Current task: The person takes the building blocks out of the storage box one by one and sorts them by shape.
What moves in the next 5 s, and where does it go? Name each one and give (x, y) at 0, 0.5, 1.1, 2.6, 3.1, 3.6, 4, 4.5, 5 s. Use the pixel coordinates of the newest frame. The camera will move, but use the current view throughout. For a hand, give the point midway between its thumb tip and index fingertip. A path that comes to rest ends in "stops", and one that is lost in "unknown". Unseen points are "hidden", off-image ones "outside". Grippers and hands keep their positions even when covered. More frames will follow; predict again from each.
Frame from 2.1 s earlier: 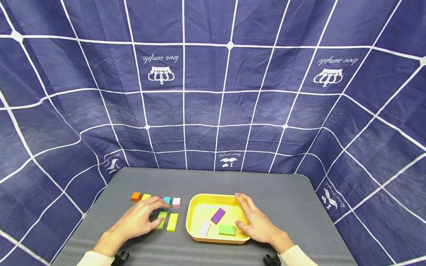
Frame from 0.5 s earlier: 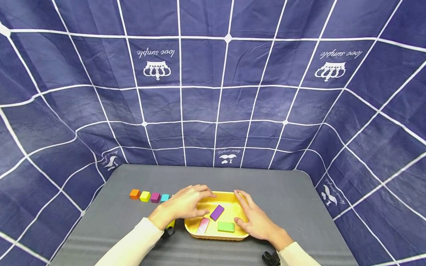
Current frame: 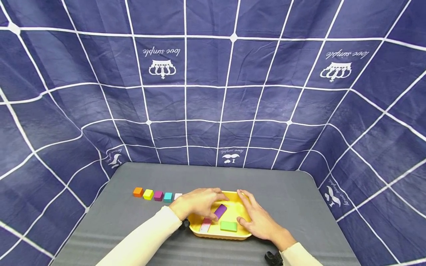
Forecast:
purple rectangular block: (220, 211) (220, 211) (220, 212) (204, 209) (193, 211) (184, 211) (178, 210) (170, 211) (161, 211)
left hand: (221, 214) (221, 220) (221, 219) (204, 214) (193, 216) (184, 215) (177, 214) (170, 216) (160, 214)

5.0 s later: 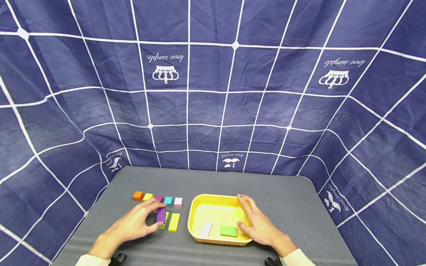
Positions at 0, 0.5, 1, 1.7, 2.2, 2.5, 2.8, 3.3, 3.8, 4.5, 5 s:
purple rectangular block: (161, 215) (154, 213) (151, 216) (153, 217) stops
left hand: (160, 219) (152, 216) (150, 219) (151, 220) (153, 215) (157, 214) (163, 214) (176, 215) (189, 215) (206, 223) (206, 232)

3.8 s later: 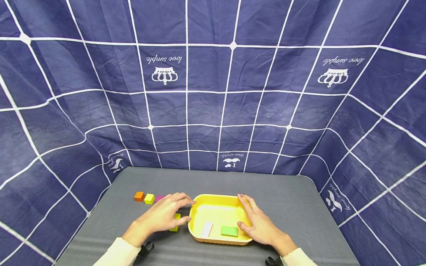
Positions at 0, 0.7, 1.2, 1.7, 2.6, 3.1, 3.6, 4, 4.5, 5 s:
pink rectangular block: (207, 229) (207, 229) (207, 229) (210, 224) (215, 218) (215, 214) (210, 213) (203, 213) (192, 210) (182, 208)
left hand: (189, 214) (206, 223) (206, 231) (209, 230) (214, 224) (214, 218) (209, 217) (204, 216) (191, 214) (179, 211)

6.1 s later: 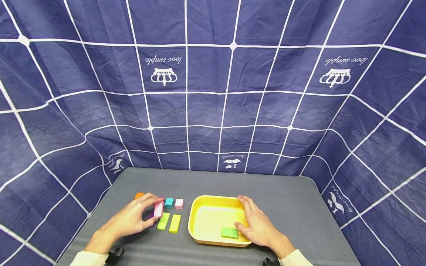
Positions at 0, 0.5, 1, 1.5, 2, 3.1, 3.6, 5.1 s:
pink rectangular block: (158, 209) (149, 210) (143, 213) (142, 216) (141, 215) hidden (141, 214) (141, 214)
left hand: (157, 212) (145, 214) (139, 216) (139, 219) (138, 219) (170, 210) (197, 212) (230, 239)
right hand: (235, 213) (235, 212) (236, 213) (236, 213) (236, 213) (235, 212) (238, 218) (242, 223)

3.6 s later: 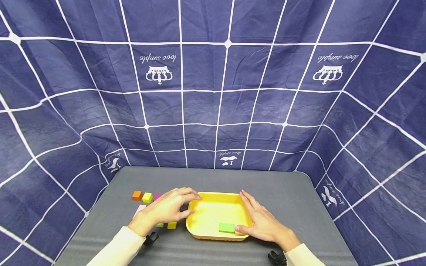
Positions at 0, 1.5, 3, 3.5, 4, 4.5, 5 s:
green rectangular block: (227, 228) (228, 227) (226, 220) (221, 216) (216, 214) (206, 212) (191, 210)
left hand: (194, 209) (227, 234) (223, 223) (218, 221) (215, 218) (204, 216) (190, 213)

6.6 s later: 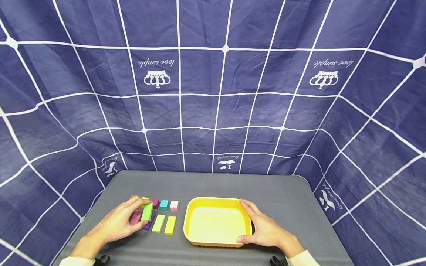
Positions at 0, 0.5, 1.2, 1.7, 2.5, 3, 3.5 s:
green rectangular block: (146, 212) (137, 211) (127, 213) stops
left hand: (144, 216) (134, 216) (123, 217) (122, 218) stops

